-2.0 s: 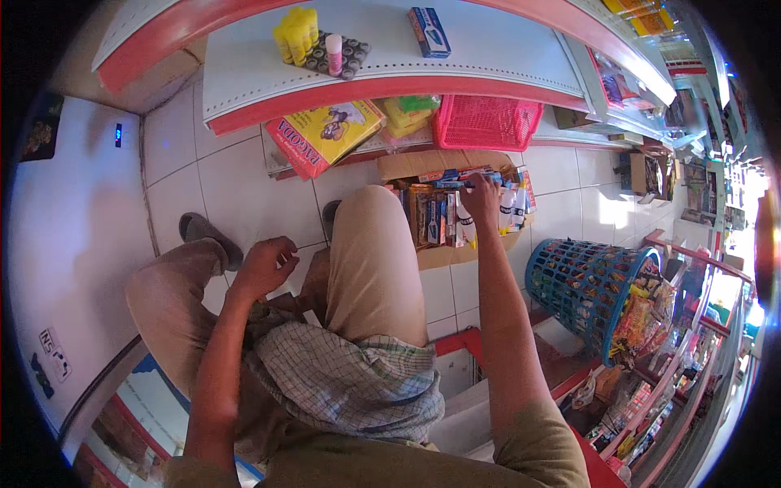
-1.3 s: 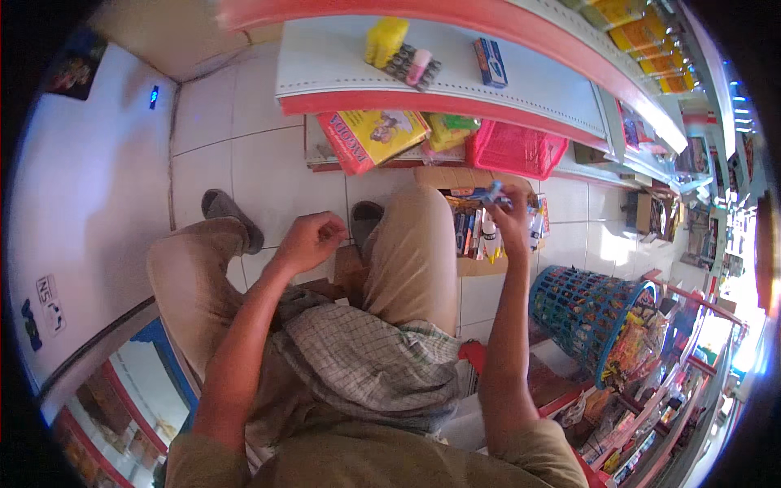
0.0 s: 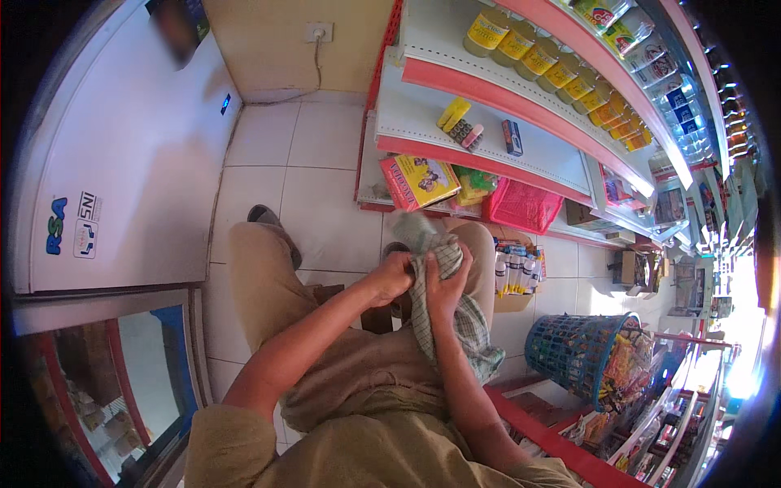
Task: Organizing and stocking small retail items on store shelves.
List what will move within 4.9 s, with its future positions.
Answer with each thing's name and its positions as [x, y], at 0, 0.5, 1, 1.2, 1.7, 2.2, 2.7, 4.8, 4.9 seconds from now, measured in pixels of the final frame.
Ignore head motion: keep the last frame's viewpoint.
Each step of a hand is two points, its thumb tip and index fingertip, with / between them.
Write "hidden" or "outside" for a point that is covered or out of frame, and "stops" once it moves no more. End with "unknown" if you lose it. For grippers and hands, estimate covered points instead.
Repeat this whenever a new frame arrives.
blue glue stick: hidden hidden [454, 300] [414, 282] [421, 221] [442, 228] [473, 136] [418, 185] [421, 181]
green checkered cloth: [449, 293] [444, 290] [467, 293] [452, 318] [426, 352] stops
left hand: [426, 280]/[434, 269] [425, 273]/[420, 268] [433, 309]/[443, 291] [398, 291]/[407, 274] [405, 237]/[406, 213] [422, 236]/[426, 225] [424, 214]/[427, 205] [416, 189]/[421, 202] [413, 189]/[414, 193]
right hand: [435, 256]/[462, 241] [465, 253]/[451, 251] [521, 264]/[494, 257] [484, 310]/[485, 301] [429, 315]/[435, 294] [451, 231]/[450, 210] [482, 139]/[484, 124] [467, 157]/[483, 126] [464, 161]/[478, 137]

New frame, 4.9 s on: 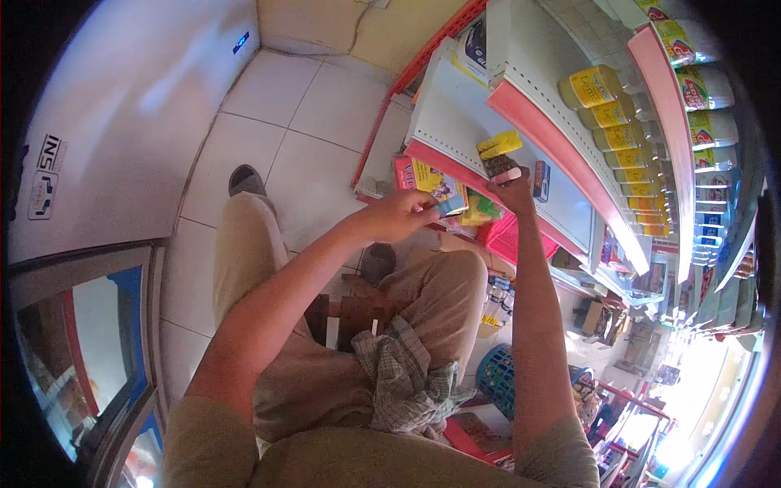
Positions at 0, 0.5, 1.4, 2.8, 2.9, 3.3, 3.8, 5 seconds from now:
blue glue stick: [449, 206] [502, 285] [485, 376] [478, 366] [477, 367] [495, 347] [510, 158] [495, 140]
tray of yellow and pink glue sticks: [502, 160] [484, 293] [446, 355] [461, 362] [460, 362] [480, 341] [507, 160] [491, 144]
left hand: [439, 214]/[436, 215] [481, 287]/[497, 234] [473, 361]/[472, 340] [444, 374]/[493, 344] [444, 374]/[493, 344] [462, 359]/[498, 283] [403, 237]/[410, 217] [371, 272]/[372, 264]
right hand: [486, 186]/[507, 164] [464, 330]/[477, 291] [448, 390]/[446, 350] [449, 383]/[448, 345] [449, 384]/[448, 345] [459, 364]/[471, 318] [485, 174]/[516, 164] [490, 279]/[504, 280]

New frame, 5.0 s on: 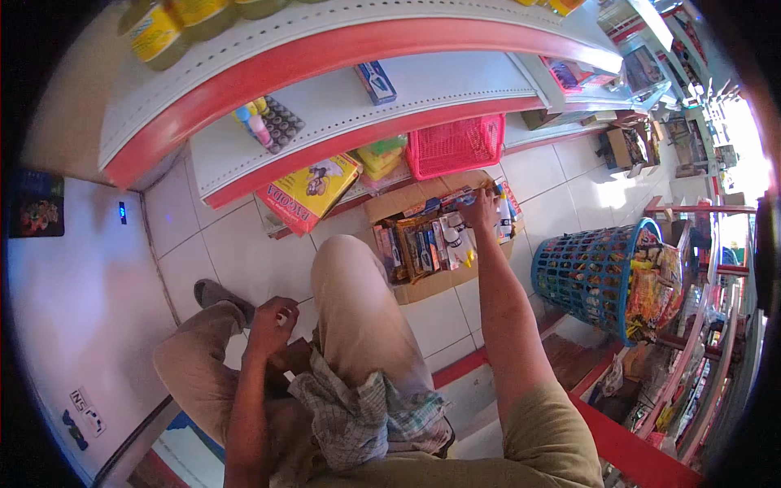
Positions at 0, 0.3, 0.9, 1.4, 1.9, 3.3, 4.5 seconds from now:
blue glue stick: [251, 121] [251, 121] [251, 121] [251, 121] [251, 121] [251, 121] [275, 117]
blue glue stick: hidden [491, 196] [401, 318] [313, 301] hidden [335, 336] [326, 112]
tray of yellow and pink glue sticks: [269, 123] [269, 123] [269, 123] [269, 123] [269, 123] [269, 123] [289, 111]
green checkered cloth: [360, 412] [360, 412] [360, 412] [359, 404] [379, 337] [399, 416] [386, 418]
left hand: [297, 313]/[295, 304] [307, 309]/[307, 301] [358, 333]/[365, 313] [310, 323]/[315, 299] [374, 345]/[373, 328] [332, 367]/[337, 351] [303, 296]/[309, 292]
right hand: [459, 204]/[476, 193] [459, 210]/[483, 190] [392, 335]/[414, 299] [367, 425]/[364, 399] [364, 346]/[394, 309] [401, 433]/[407, 395] [302, 135]/[333, 100]

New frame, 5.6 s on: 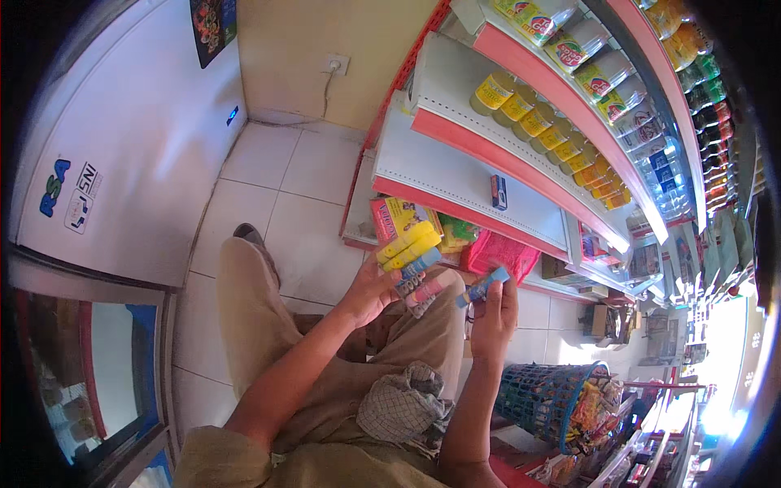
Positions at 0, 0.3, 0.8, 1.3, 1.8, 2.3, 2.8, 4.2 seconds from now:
blue glue stick: [420, 265] [427, 274] [422, 262] [427, 268] [426, 281] [429, 267] [428, 250] [423, 160]
blue glue stick: [482, 287] [484, 270] [440, 275] [435, 283] [429, 293] [436, 279] [434, 261] [424, 164]
tray of yellow and pink glue sticks: [412, 266] [420, 273] [415, 261] [420, 266] [418, 276] [420, 263] [420, 246] [429, 165]
left hand: [400, 273]/[403, 243] [409, 282]/[409, 246] [409, 272]/[409, 239] [409, 278]/[408, 242] [408, 289]/[403, 245] [410, 280]/[405, 238] [410, 262]/[394, 220] [422, 337]/[432, 303]
right hand: [495, 282]/[491, 268] [502, 270]/[515, 256] [456, 271]/[472, 261] [446, 279]/[464, 273] [447, 288]/[458, 289] [416, 310]/[450, 268] [403, 281]/[423, 250] [481, 285]/[487, 284]

